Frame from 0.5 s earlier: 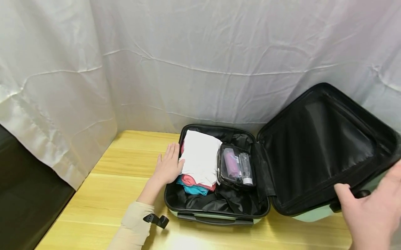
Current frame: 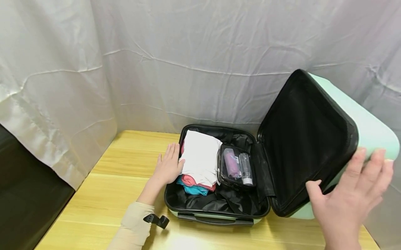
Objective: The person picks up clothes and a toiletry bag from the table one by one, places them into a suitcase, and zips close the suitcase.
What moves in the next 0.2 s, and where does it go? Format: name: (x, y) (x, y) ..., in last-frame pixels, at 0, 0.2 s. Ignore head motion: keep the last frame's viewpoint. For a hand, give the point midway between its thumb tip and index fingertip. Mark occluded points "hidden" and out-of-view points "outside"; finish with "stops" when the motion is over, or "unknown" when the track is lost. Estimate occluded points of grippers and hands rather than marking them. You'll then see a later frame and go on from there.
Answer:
right hand: (339, 166) (329, 166)

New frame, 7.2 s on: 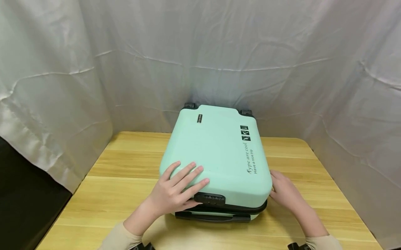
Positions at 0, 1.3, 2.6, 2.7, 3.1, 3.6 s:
right hand: (263, 181) (271, 188) (273, 205) (272, 206) (270, 211) (267, 214)

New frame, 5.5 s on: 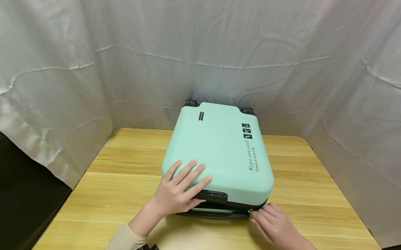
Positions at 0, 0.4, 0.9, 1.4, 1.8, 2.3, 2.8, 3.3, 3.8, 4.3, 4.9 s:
right hand: (252, 217) (254, 218) (255, 221) (254, 220) (253, 218) (252, 219) (243, 220) (236, 220) (228, 219) (215, 218) (215, 221)

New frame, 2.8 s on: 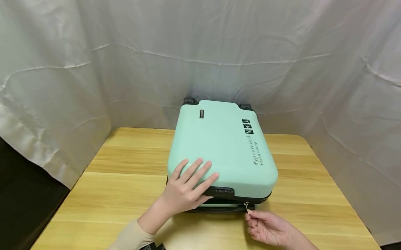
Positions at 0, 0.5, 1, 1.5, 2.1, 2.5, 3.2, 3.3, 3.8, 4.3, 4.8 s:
right hand: (250, 214) (243, 214) (235, 214) (222, 214) (222, 217) (232, 215) (251, 198) (254, 195) (268, 176) (258, 173) (253, 174)

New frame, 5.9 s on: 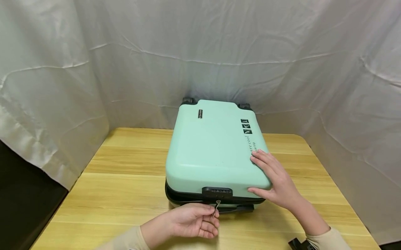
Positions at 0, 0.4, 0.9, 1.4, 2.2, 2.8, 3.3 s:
left hand: (217, 213) (212, 212) (201, 214) (197, 214) (183, 213) (177, 210) (173, 209)

